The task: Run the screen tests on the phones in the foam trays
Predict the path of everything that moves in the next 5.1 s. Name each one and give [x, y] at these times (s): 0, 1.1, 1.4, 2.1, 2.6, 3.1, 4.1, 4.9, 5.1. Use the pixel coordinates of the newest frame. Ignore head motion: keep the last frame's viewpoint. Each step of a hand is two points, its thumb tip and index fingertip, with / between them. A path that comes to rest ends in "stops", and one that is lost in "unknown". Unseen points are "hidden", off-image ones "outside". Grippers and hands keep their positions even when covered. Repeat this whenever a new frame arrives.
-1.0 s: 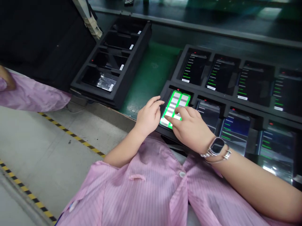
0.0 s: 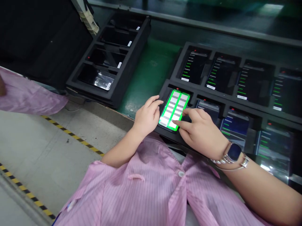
right hand: [180, 125]/[172, 123] [193, 118]/[183, 114] [186, 114]/[178, 111] [187, 109]/[178, 106] [190, 102]/[181, 101] [191, 105]/[181, 101] [226, 127]/[242, 103] [242, 153]/[277, 145] [243, 154]/[277, 144]

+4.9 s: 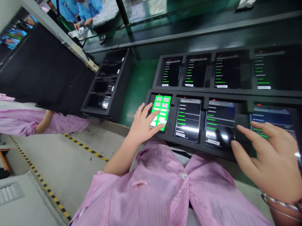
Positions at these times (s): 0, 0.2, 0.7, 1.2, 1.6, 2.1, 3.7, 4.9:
left hand: [163, 125]/[159, 112] [170, 122]/[166, 109] [170, 125]/[162, 108] [184, 148]/[181, 127] [188, 135]/[183, 116] [188, 134]/[181, 118] unknown
right hand: [229, 140]/[242, 124] [231, 140]/[242, 123] [235, 142]/[244, 128] [234, 156]/[235, 141] [223, 141]/[227, 128] [219, 142]/[227, 127] [204, 157]/[213, 145] [209, 149]/[229, 130]

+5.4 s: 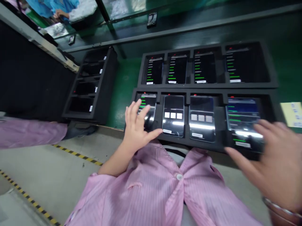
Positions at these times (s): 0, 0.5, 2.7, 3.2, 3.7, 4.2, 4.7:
left hand: [162, 129]/[150, 105] [145, 124]/[138, 110] [154, 138]/[149, 122] [154, 138]/[149, 122] [152, 132]/[146, 117] [147, 122]/[145, 112] [147, 122]/[143, 110]

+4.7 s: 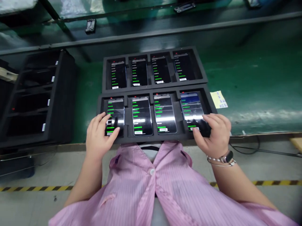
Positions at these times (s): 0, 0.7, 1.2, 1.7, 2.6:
left hand: [117, 127]/[111, 115] [138, 134]/[133, 121] [122, 131]/[111, 117] [116, 130]/[109, 120] [123, 116]/[119, 112]
right hand: [194, 128]/[203, 116] [189, 129]/[197, 116] [171, 139]/[174, 121] [162, 139]/[166, 120] [185, 111]/[188, 107]

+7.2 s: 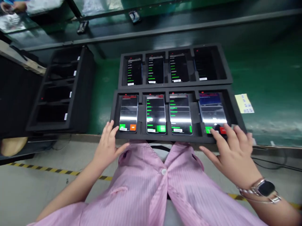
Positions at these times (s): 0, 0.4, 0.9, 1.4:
left hand: [128, 142]/[119, 125] [128, 141]/[120, 126] [156, 137]/[149, 120] [123, 127]/[116, 117]
right hand: [201, 145]/[216, 127] [197, 144]/[210, 125] [176, 139]/[183, 119] [176, 140]/[182, 119]

